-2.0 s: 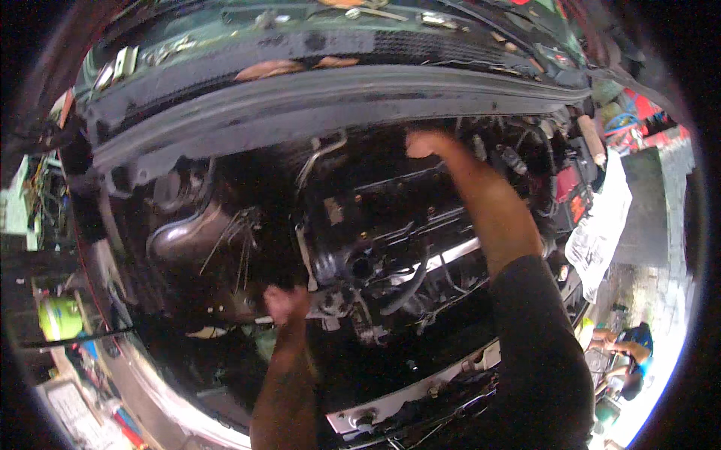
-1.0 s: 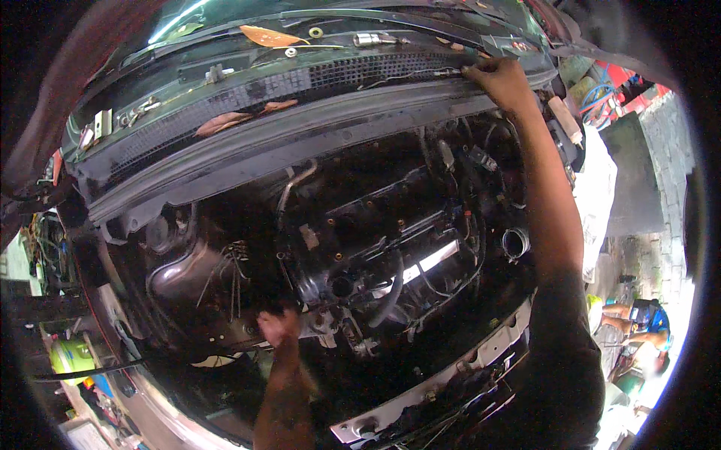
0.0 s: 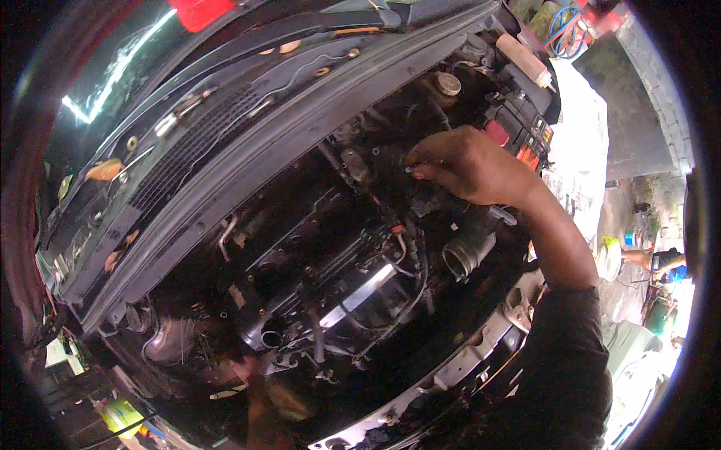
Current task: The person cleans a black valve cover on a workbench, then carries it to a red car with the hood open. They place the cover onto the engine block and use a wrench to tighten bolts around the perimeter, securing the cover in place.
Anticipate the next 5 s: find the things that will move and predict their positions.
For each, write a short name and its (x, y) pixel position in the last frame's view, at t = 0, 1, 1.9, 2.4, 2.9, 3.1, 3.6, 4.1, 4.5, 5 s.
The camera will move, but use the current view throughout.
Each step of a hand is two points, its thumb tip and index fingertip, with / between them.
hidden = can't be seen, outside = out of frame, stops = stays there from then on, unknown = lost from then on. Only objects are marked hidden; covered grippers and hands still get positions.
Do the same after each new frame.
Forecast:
small metal bolt: (408, 170) (461, 324) (318, 178) hidden hidden hidden hidden hidden hidden hidden
left hand: (248, 349)/(234, 351) (452, 346)/(469, 323) (315, 181)/(300, 173) (315, 188)/(303, 179) (306, 185)/(302, 178) (304, 185)/(301, 174) (307, 191)/(303, 175) (303, 189)/(300, 169) (305, 181)/(299, 159) (322, 165)/(315, 152)
right hand: (421, 177)/(412, 164) (465, 339)/(460, 334) (448, 355)/(448, 344) (451, 353)/(450, 344) (451, 348)/(451, 341) (452, 347)/(452, 340) (456, 349)/(453, 341) (454, 349)/(456, 345) (451, 345)/(453, 340) (444, 332)/(448, 328)

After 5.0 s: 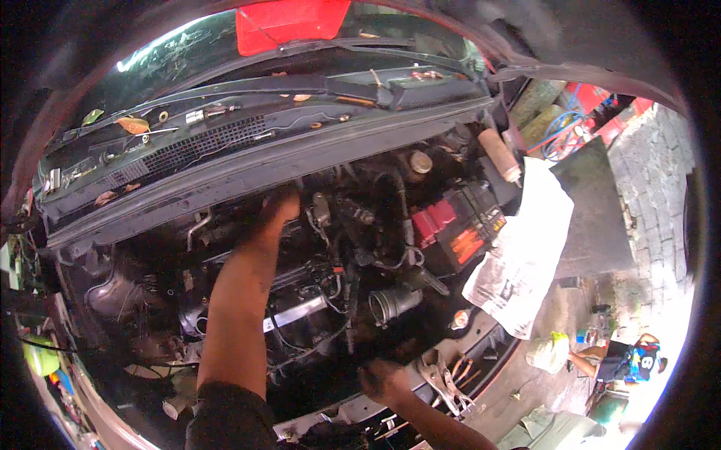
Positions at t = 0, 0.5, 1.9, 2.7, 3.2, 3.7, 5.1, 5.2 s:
right hand: (361, 374)/(365, 371) (363, 368)/(370, 369) (369, 366)/(377, 367) (365, 365)/(374, 367) (365, 367)/(374, 368) (366, 366)/(372, 366) (372, 363)/(375, 362) (372, 364)/(376, 362)

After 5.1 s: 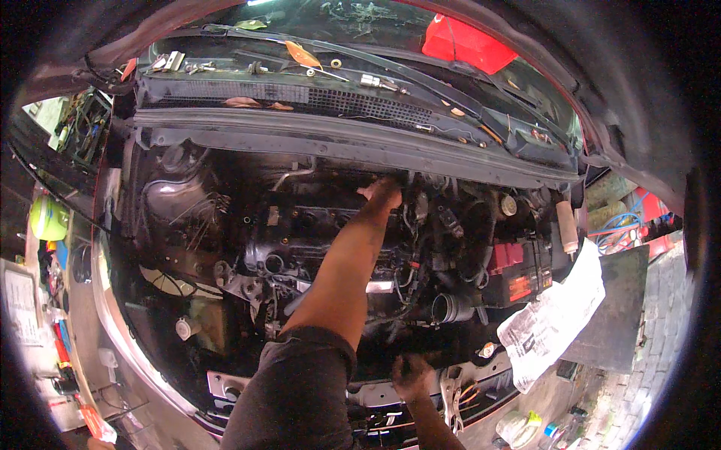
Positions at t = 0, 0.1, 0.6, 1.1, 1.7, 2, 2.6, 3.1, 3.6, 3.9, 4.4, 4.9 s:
short metal bolt with washer: (481, 144) (481, 144) hidden hidden hidden (467, 192) (403, 222) (406, 175) (408, 126) (407, 94) stops
left hand: (393, 202)/(388, 186) (392, 202)/(388, 185) (394, 198)/(393, 186) (469, 151)/(487, 144) (477, 137)/(477, 134) (463, 201)/(467, 193) (408, 220)/(410, 219) (408, 99)/(414, 89) (408, 122)/(419, 121) (419, 186)/(426, 183) (390, 228)/(397, 222) (391, 220)/(393, 215)
right hand: (399, 359)/(402, 360) (399, 360)/(402, 360) (394, 362)/(398, 363) (391, 360)/(395, 364) stops

